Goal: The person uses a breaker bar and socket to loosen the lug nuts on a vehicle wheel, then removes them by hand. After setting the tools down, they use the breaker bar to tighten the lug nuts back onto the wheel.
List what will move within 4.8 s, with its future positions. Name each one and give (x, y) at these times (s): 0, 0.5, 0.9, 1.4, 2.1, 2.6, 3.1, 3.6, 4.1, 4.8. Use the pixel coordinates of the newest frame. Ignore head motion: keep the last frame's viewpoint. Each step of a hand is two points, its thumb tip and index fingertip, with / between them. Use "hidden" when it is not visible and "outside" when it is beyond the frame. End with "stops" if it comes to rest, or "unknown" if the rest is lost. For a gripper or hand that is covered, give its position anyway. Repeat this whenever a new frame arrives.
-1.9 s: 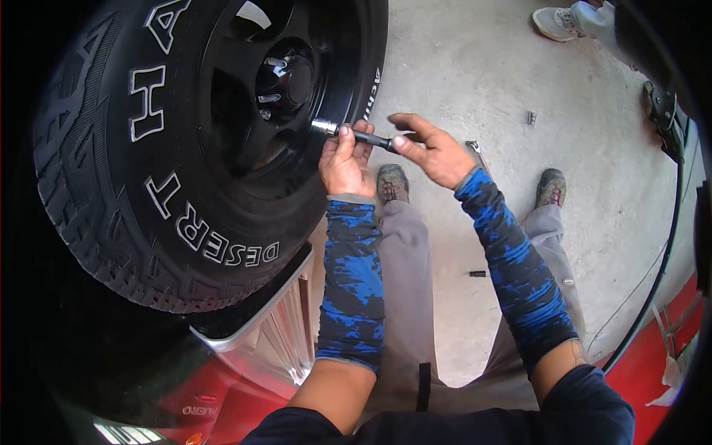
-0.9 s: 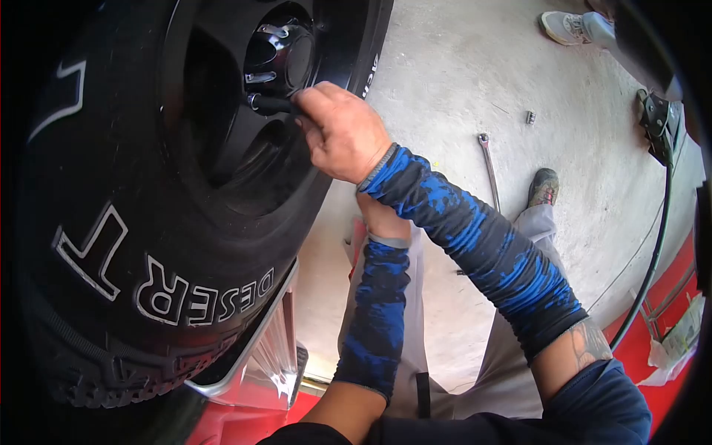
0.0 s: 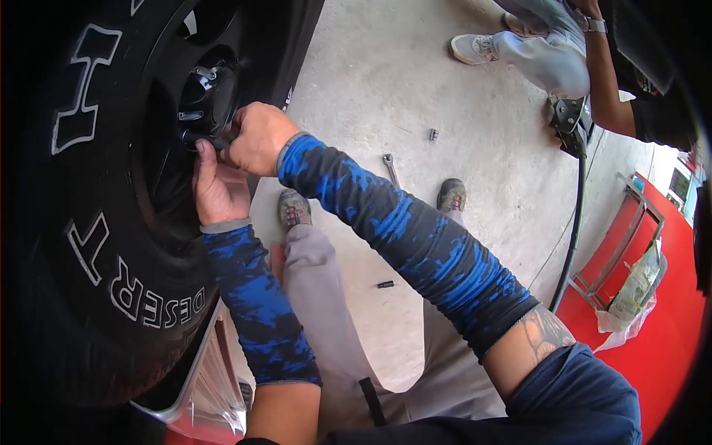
black socket extension bar: (216, 141) (229, 139) (230, 139) (230, 146) (233, 146) (229, 143) (223, 146) (227, 141) (215, 143) (211, 142)
left hand: (198, 145)/(216, 127) (205, 144)/(216, 134) (207, 145)/(217, 128) (214, 139)/(222, 134) (209, 141)/(221, 128) (216, 139)/(221, 128) (210, 141)/(214, 126) (213, 139)/(220, 131) (203, 146)/(215, 131) (305, 204)/(307, 196)
right hand: (227, 153)/(242, 136) (238, 139)/(250, 130) (239, 145)/(245, 130) (238, 149)/(252, 136) (249, 157)/(253, 139) (253, 141)/(255, 146) (242, 152)/(242, 155) (245, 134)/(248, 130) (216, 154)/(236, 152) (215, 162)/(234, 145)

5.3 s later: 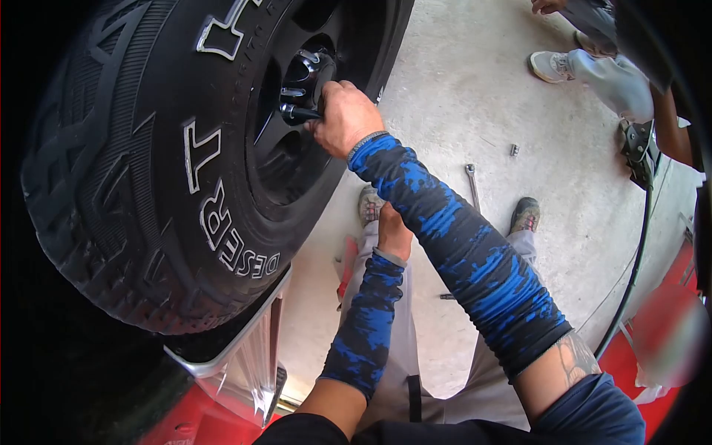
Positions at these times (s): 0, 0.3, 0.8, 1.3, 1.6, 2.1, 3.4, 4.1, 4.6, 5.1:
black socket extension bar: (310, 115) (314, 117) (312, 122) (310, 116) (310, 121) (315, 117) (361, 136) (496, 242) (526, 243) (518, 252)
chrome socket: (288, 111) (289, 112) (290, 114) (288, 112) (289, 113) (288, 112) (332, 125) (480, 224) (513, 231) (509, 246)
chrome lug nut key: hidden hidden hidden hidden hidden hidden (312, 117) (469, 206) (504, 219) (501, 238)
dark lug nut: hidden hidden hidden hidden hidden hidden (294, 116) (447, 192) (457, 190) (503, 149)
left hand: (413, 203)/(417, 189) (417, 199)/(420, 184) (419, 197)/(428, 187) (420, 195)/(427, 187) (420, 191)/(428, 183) (430, 192)/(436, 185) (397, 172)/(398, 164) (449, 177)/(452, 172) (462, 181)/(463, 180) (447, 180)/(427, 175)
right hand: (313, 114)/(331, 105) (319, 109)/(337, 110) (317, 139)/(331, 131) (314, 122)/(332, 111) (311, 135)/(332, 133) (316, 118)/(338, 114) (365, 143)/(376, 136) (496, 248)/(502, 252) (528, 246)/(532, 249) (523, 256)/(524, 256)

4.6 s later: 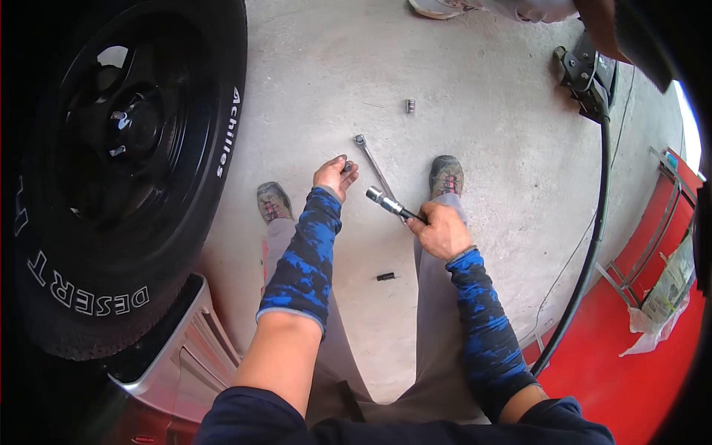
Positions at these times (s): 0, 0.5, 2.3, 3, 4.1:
black socket extension bar: (413, 217) (408, 230) (411, 236) (415, 215) (415, 190)
chrome socket: (392, 206) (394, 224) (413, 212) (397, 193) (402, 168)
chrome lug nut key: (376, 195) (377, 217) (386, 197) (382, 175) (373, 142)
dark lug nut: (347, 167) (391, 109) stops
black deep socket: (385, 276) (385, 276) (399, 260) (357, 159) hidden
left hand: (341, 158)/(346, 156) (324, 161)/(308, 161) (385, 262)/(389, 261) (361, 168)/(345, 163) (364, 146)/(362, 144)
right hand: (414, 221)/(426, 223) (413, 234)/(420, 232) (407, 241)/(413, 242) (417, 223)/(422, 228) (414, 201)/(416, 203)

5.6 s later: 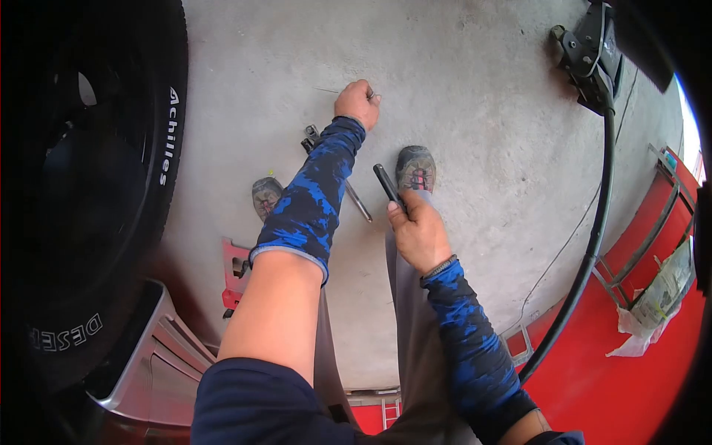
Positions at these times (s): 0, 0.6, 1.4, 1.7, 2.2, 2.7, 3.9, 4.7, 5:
black socket extension bar: (389, 189) (307, 222) (71, 122) (57, 126) (65, 126) hidden hidden hidden (102, 147)
short chrome socket: hidden (308, 193) (97, 97) (93, 96) (87, 95) hidden hidden hidden hidden
left hand: (375, 96)/(369, 95) (268, 194)/(283, 186) (301, 259)/(277, 218) (372, 292)/(363, 256) (369, 291)/(382, 268) (323, 289)/(343, 259) (335, 302)/(366, 295) (333, 288)/(364, 279) (364, 315)/(355, 298)
right hand: (391, 204)/(397, 209) (323, 237)/(321, 240) (74, 127)/(86, 109) (56, 128)/(66, 125) (56, 122)/(67, 123) (57, 132)/(65, 127) (100, 146)/(110, 143) (97, 160)/(108, 139) (315, 157)/(327, 151)

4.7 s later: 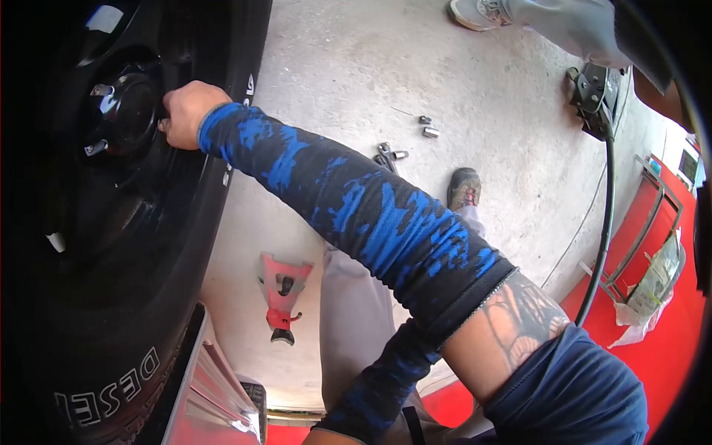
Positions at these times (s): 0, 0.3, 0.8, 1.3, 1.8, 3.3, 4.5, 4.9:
chrome breaker bar: (388, 159) (388, 159) (392, 211) (230, 239) (184, 242) (205, 214) (185, 230) (192, 215)
left hand: (478, 280)/(491, 272) (465, 310)/(452, 297) (399, 263)/(383, 258) (259, 306)/(249, 309) (197, 344)/(185, 336) (237, 290)/(226, 276) (211, 331)/(199, 307) (221, 279)/(218, 281)
right hand: (161, 132)/(175, 112) (396, 173)/(404, 168) (394, 221)/(394, 207) (246, 110)/(235, 103) (232, 101)/(216, 98) (209, 99)/(206, 97) (203, 92)/(197, 105) (174, 84)/(179, 107)

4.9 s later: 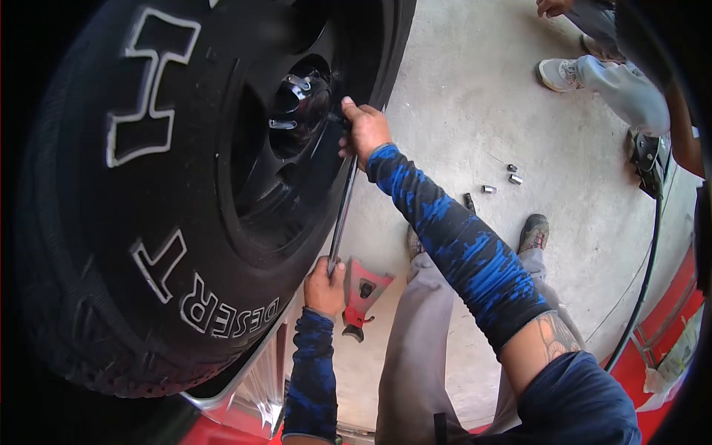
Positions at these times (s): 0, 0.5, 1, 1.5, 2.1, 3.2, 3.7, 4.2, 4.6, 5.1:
black socket extension bar: (337, 119) (336, 119) (386, 95) (360, 122) (391, 165) (297, 105) (601, 172) (369, 97) (383, 89) (397, 81)
short chrome socket: (324, 111) (331, 104) (342, 93) hidden hidden hidden hidden hidden hidden (343, 67)
chrome breaker bar: (344, 204) (416, 147) (437, 193) (380, 201) (385, 267) (377, 119) (553, 177) (480, 204) (362, 225) (419, 210)
left hand: (342, 262)/(336, 263) (458, 154)/(463, 166) (451, 206)/(473, 268) (396, 251)/(400, 253) (383, 338)/(379, 329) (435, 126)/(435, 129) (557, 164)/(589, 187) (599, 248)/(640, 254) (378, 292)/(377, 298) (415, 314)/(410, 305)
right hand: (345, 99)/(341, 118) (337, 127)/(348, 118) (600, 240)/(587, 241) (362, 127)/(363, 114) (386, 179)/(377, 165) (447, 172)/(466, 143) (495, 191)/(495, 183) (370, 87)/(354, 115) (333, 101)/(324, 105) (403, 72)/(399, 80)

